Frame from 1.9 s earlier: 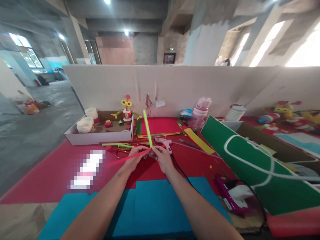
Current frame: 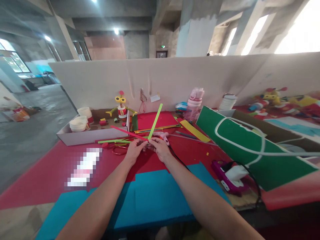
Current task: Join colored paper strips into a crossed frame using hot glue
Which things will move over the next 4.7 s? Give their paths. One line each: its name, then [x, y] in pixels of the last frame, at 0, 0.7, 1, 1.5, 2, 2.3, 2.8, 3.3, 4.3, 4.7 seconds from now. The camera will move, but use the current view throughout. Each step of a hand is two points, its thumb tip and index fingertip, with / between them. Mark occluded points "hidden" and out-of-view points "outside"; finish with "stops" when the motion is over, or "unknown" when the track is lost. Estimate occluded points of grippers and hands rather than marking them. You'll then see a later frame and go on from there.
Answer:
lime green paper strip: [155, 122] [160, 129] [163, 127] [163, 133] [128, 154] [126, 143] [121, 142] [122, 142] [121, 144] [138, 125]
red paper strip: [130, 133] [130, 129] [133, 130] [135, 130] [134, 131] [141, 127] [144, 122] [144, 124] [144, 123] [161, 131]

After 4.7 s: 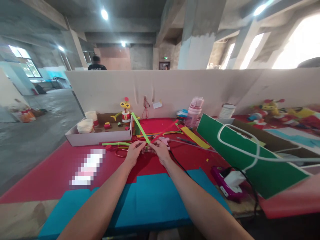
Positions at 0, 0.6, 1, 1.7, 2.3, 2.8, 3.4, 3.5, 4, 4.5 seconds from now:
lime green paper strip: [141, 129] [133, 133] [132, 131] [139, 129] [139, 128] [142, 128] [151, 126] stops
red paper strip: [162, 135] [162, 132] [160, 133] [162, 136] [158, 141] [130, 154] [126, 143] [127, 143] stops

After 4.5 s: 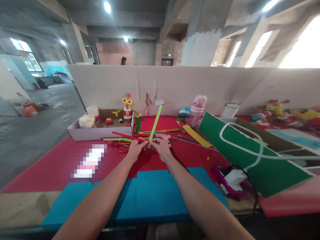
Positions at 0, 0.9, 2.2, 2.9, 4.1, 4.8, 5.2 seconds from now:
lime green paper strip: [155, 123] [167, 129] [131, 141] [127, 141] [143, 125] [140, 125] [142, 126]
red paper strip: [130, 137] [137, 126] [151, 120] [154, 123] [168, 135] [158, 136] [161, 142]

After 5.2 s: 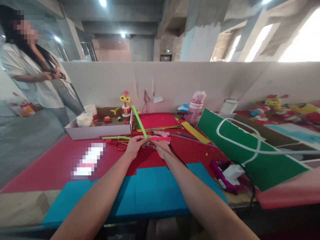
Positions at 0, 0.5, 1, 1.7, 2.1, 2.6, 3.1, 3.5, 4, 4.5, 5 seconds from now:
lime green paper strip: [141, 123] [140, 122] [143, 122] [150, 120] [151, 120] [159, 124] [164, 127] [164, 128] [159, 141] [132, 155] [128, 137]
red paper strip: [159, 139] [132, 151] [133, 149] [128, 141] [129, 137] [134, 127] [138, 125] [138, 124] [139, 124] [139, 124] [150, 121]

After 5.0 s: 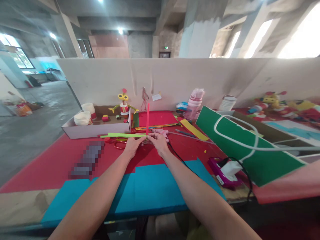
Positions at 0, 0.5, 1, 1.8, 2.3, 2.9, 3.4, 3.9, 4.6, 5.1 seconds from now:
lime green paper strip: [126, 135] [127, 135] [131, 135] [137, 131] [139, 120] [136, 124] [137, 124] [138, 123] [140, 123] [148, 120]
red paper strip: [148, 119] [151, 120] [153, 120] [157, 119] [162, 126] [161, 128] [159, 129] [136, 148] [134, 150] [126, 137]
left hand: [146, 137]/[146, 137] [146, 136]/[145, 139] [143, 134]/[142, 136] [121, 125]/[120, 126] [146, 134]/[147, 135] [147, 137]/[146, 140] [146, 137]/[146, 139] [147, 138]/[146, 140] stops

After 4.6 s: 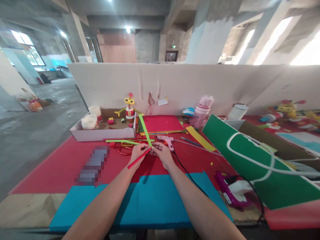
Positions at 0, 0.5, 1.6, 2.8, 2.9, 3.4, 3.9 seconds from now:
lime green paper strip: [146, 131] [154, 128] [160, 131] [170, 142] [169, 142] [140, 151] [135, 150]
red paper strip: [139, 158] [131, 145] [136, 142] [146, 131] [144, 131] [146, 131] [151, 130]

